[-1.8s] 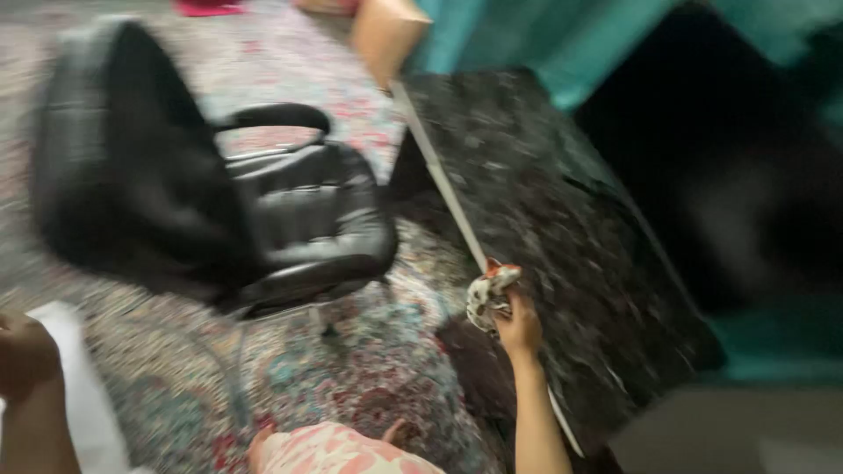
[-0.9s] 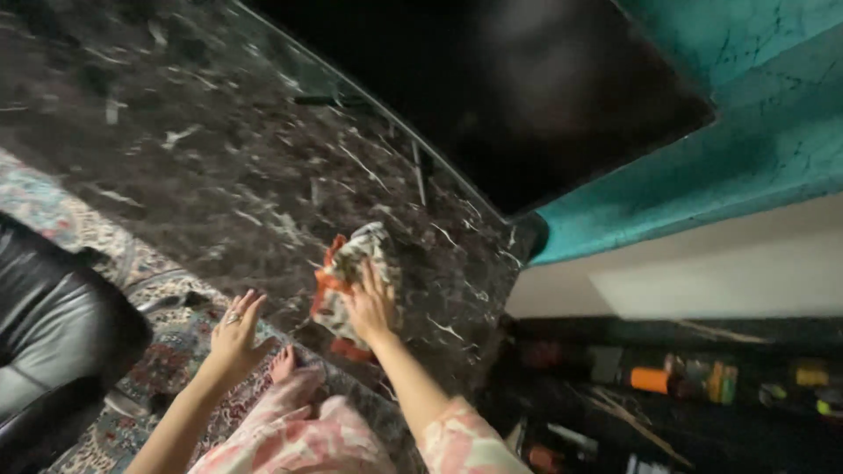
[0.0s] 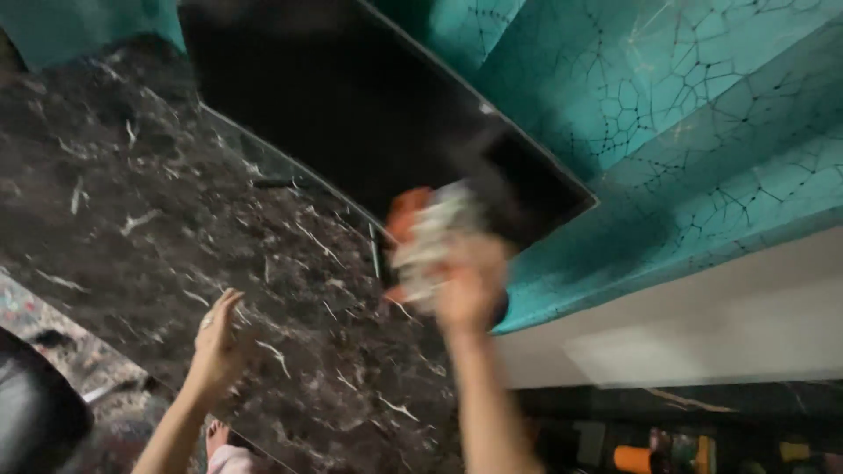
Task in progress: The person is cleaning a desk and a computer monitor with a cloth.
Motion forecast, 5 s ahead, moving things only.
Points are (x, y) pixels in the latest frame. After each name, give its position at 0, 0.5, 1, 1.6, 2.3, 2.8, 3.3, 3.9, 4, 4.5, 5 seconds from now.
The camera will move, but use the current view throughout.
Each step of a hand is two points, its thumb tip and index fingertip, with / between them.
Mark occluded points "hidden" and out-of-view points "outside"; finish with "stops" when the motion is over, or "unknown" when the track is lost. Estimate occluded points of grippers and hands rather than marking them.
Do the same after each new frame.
orange and white patterned cloth: (428, 246) (390, 368) (445, 305) (380, 268) (330, 278) (261, 237) (318, 277) (356, 333) (302, 345) (370, 332) (323, 378)
left hand: (252, 332)/(240, 295) (225, 383)/(227, 321) (262, 394)/(237, 325) (264, 401)/(240, 323) (270, 406)/(249, 330) (270, 410)/(250, 331) (269, 406)/(249, 327) (266, 407)/(230, 329) (269, 405)/(231, 328) stops
right hand: (446, 249)/(448, 246) (403, 350)/(412, 340) (449, 289)/(467, 288) (385, 251)/(387, 247) (329, 275)/(329, 255) (255, 235)/(252, 222) (304, 278)/(311, 271) (344, 317)/(342, 309) (289, 332)/(294, 317) (358, 333)/(358, 312) (315, 378)/(317, 363)

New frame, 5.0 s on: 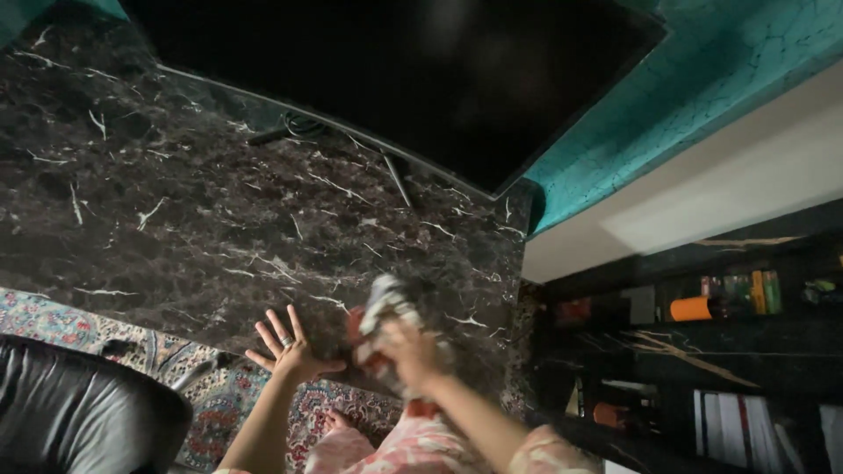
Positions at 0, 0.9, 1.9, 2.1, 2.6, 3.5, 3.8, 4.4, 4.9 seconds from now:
orange and white patterned cloth: (391, 336) (498, 303) (499, 247) (494, 296) (472, 348) (415, 248) (382, 294) (336, 246) (407, 293)
left hand: (346, 369)/(285, 308) (368, 357)/(300, 324) unknown
right hand: (384, 338)/(380, 323) (495, 308)/(495, 285) (506, 235)/(518, 229) (499, 285)/(510, 272) (462, 347)/(466, 323) (408, 248)/(408, 232) (384, 309)/(366, 289) (327, 263)/(324, 236) (398, 301)/(395, 282)

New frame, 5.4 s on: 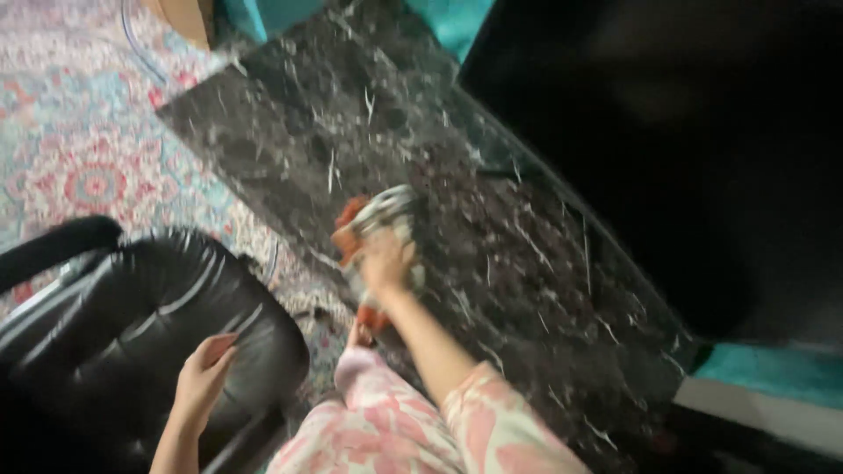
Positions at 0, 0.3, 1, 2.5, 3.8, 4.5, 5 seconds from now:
orange and white patterned cloth: (378, 248) (338, 283) (390, 166) (220, 87) (454, 286) (327, 170) (349, 256)
left hand: (234, 341)/(234, 331) (232, 307)/(229, 297) (271, 215)/(269, 196) (196, 96)/(171, 74) (319, 258)/(323, 187) (300, 241)/(299, 183) (204, 186)/(236, 164)
right hand: (371, 245)/(373, 236) (336, 303)/(315, 278) (380, 163)/(388, 148) (212, 101)/(212, 82) (437, 292)/(453, 274) (317, 181)/(324, 164) (345, 257)/(348, 252)

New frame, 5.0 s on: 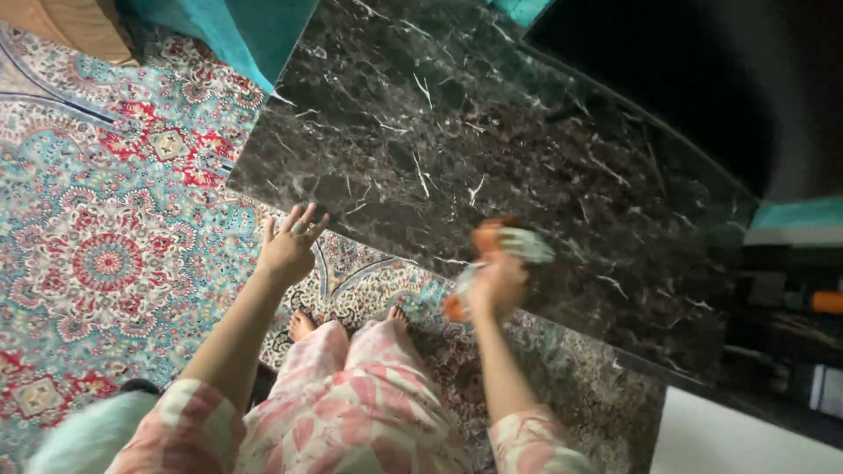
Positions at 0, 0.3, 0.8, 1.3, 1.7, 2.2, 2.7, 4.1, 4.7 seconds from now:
orange and white patterned cloth: (494, 263) (371, 291) (464, 325) (395, 292) (383, 307) (404, 345) (385, 337) (428, 338) (562, 343)
dark marble-patterned keyboard tray: hidden hidden hidden hidden (439, 287) (496, 285) stops
flat tan card: hidden hidden hidden hidden (502, 309) (502, 309) (502, 309) (528, 331) (644, 347)
left hand: (307, 252)/(325, 215) (297, 258)/(317, 214) (300, 265)/(323, 212) (303, 270)/(321, 212) (299, 266)/(317, 215) (307, 270)/(322, 216) (385, 322)/(384, 282) (425, 310)/(426, 282) (577, 342)/(609, 304)
right hand: (491, 266)/(489, 260) (370, 300)/(364, 287) (476, 284)/(486, 277) (376, 244)/(381, 241) (366, 279)/(368, 260) (408, 314)/(410, 298) (453, 306)/(450, 292) (553, 345)/(550, 337) (663, 354)/(665, 333)

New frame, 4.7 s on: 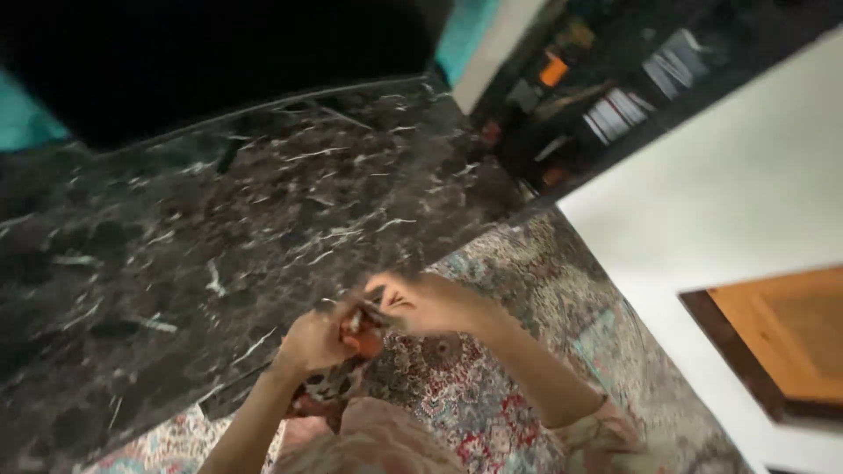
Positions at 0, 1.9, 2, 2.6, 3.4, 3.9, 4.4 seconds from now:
orange and white patterned cloth: (340, 362) (439, 117) (441, 121) (502, 271) (283, 351) (333, 307) (219, 378)
left hand: (355, 344)/(351, 285) (458, 102)/(447, 92) (460, 103)/(448, 94) (517, 256)/(489, 262) outside outside outside
right hand: (383, 310)/(371, 290) outside outside (542, 254)/(520, 236) (309, 367)/(292, 374) (295, 306)/(308, 294) (190, 402)/(182, 385)

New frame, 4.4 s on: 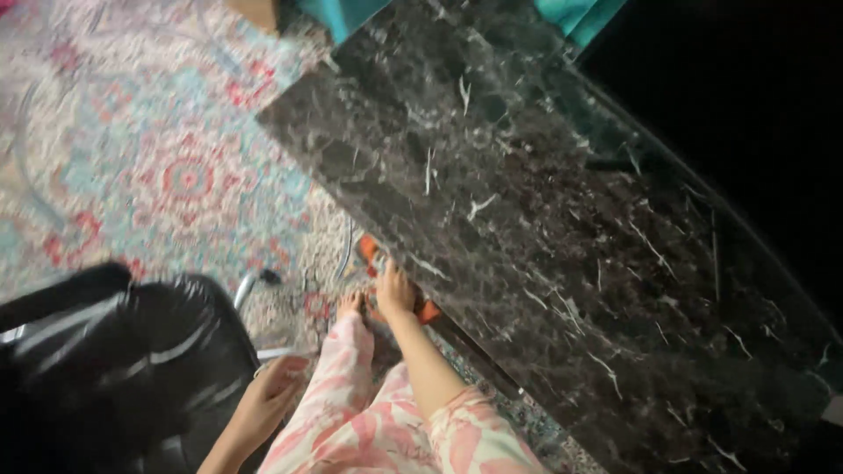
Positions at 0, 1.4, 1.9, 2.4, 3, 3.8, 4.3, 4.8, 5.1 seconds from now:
orange and white patterned cloth: (395, 279) (443, 373) (438, 367) (414, 342) (466, 247) (426, 234) (408, 214) (399, 230) (440, 198)
dark marble-patterned keyboard tray: (454, 336) (419, 307) hidden hidden hidden hidden hidden hidden hidden
left hand: (302, 377)/(304, 364) (308, 220)/(310, 203) (320, 221)/(309, 193) (325, 223)/(318, 197) (351, 234)/(357, 230) (421, 191)/(431, 171) (388, 145)/(433, 110) (290, 28)/(325, 2) (367, 52)/(387, 65)
right hand: (379, 273)/(390, 260) (448, 361)/(451, 348) (444, 359)/(451, 345) (433, 345)/(436, 341) (497, 292)/(537, 298) (445, 323)/(474, 299) (504, 200)/(574, 127) (536, 172)/(543, 162) (563, 184)/(565, 176)

